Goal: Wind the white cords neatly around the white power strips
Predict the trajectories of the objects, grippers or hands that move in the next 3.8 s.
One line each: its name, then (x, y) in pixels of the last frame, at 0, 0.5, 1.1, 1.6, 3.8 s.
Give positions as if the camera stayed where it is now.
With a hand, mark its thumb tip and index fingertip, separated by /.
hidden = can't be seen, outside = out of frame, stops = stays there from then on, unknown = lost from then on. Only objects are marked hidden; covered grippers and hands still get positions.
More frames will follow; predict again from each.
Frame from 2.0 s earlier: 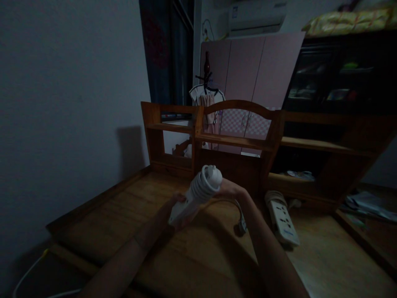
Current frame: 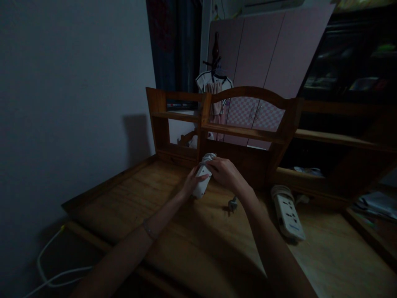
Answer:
white power strip with blue sockets and cord: (203, 175) (208, 176) (198, 170) (203, 171) (220, 210)
left hand: (207, 175)/(204, 168) (211, 177)/(211, 172) (202, 171)/(202, 167) (202, 171)/(209, 174) (215, 208)/(220, 190)
right hand: (209, 166)/(205, 169) (220, 158)/(217, 157) (215, 169)/(216, 176) (222, 169)/(223, 175) (229, 195)/(225, 195)

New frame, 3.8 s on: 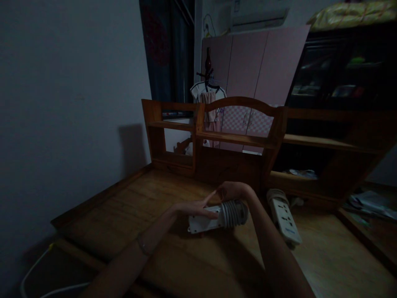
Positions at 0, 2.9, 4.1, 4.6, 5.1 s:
white power strip with blue sockets and cord: (217, 218) (202, 190) (194, 183) (194, 183) (198, 185)
left hand: (212, 215)/(216, 197) (198, 181)/(209, 190) (197, 178)/(201, 183) (201, 180)/(199, 181) (205, 182)/(204, 185)
right hand: (226, 201)/(221, 202) (213, 185)/(222, 186) (204, 179)/(202, 184) (208, 185)/(205, 161) (210, 180)/(207, 170)

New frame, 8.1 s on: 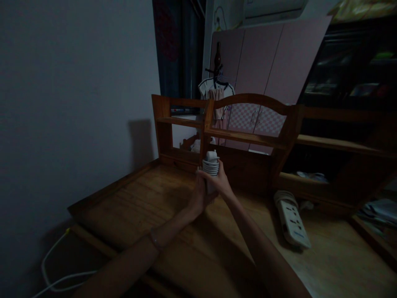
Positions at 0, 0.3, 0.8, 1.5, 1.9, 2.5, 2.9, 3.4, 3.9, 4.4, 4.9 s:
white power strip with blue sockets and cord: (211, 172) (220, 173) (223, 174) (223, 176) (223, 174) (225, 177) (221, 174) (209, 170) stops
left hand: (219, 192)/(210, 173) (222, 193)/(216, 172) (225, 198)/(220, 173) (224, 198)/(221, 175) (223, 198)/(221, 174) (226, 201)/(215, 171) (222, 196)/(213, 169) (217, 187)/(202, 168) (215, 191)/(200, 168) (219, 190)/(204, 169) (218, 188)/(204, 169)
right hand: (203, 172)/(215, 159) (218, 164)/(222, 160) (235, 159)/(220, 163) (237, 159)/(220, 160) (236, 155)/(221, 158) (241, 157)/(230, 159) (236, 158)/(221, 159) (205, 167)/(207, 162) (209, 170)/(211, 162) (211, 172)/(219, 178) (210, 171)/(216, 178)

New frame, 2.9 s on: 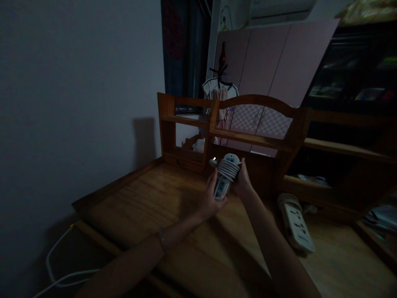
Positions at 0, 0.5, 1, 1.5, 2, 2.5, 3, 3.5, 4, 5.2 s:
white power strip with blue sockets and cord: (226, 175) (215, 171) (214, 171) (218, 173) (217, 172) (214, 172) (216, 173) (219, 171) (224, 174) (232, 171)
left hand: (226, 197)/(218, 169) (222, 188)/(207, 169) (221, 192)/(205, 169) (224, 191)/(209, 170) (223, 190)/(209, 170) (221, 188)/(208, 169) (222, 189)/(210, 170) (223, 191)/(211, 169) (228, 195)/(217, 169) (219, 186)/(220, 172)
right hand: (242, 159)/(226, 160) (211, 168)/(212, 162) (215, 171)/(216, 163) (216, 173)/(224, 179) (215, 172)/(221, 179) (211, 170)/(217, 177) (212, 169)/(216, 175) (217, 168)/(213, 168) (225, 167)/(218, 168) (232, 164)/(223, 161)

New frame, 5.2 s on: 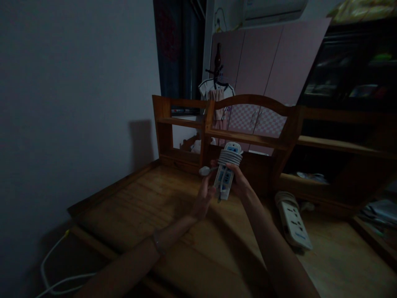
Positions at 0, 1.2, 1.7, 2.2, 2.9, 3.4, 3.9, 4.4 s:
white power strip with blue sockets and cord: (227, 171) (219, 170) (219, 170) (218, 172) (217, 170) stops

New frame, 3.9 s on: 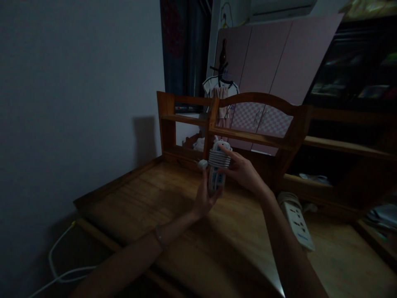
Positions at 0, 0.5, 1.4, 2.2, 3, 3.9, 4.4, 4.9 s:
left hand: (221, 188)/(208, 167) (223, 189)/(210, 168) (221, 187)/(203, 168) (221, 185)/(207, 165) (225, 190)/(209, 169) (225, 192)/(210, 171) stops
right hand: (220, 172)/(221, 147) (220, 172)/(222, 148) (221, 170)/(223, 147) (224, 166)/(220, 152) (227, 154)/(227, 148) (218, 157)/(218, 155) (221, 160)/(219, 156) (229, 151)/(219, 154)

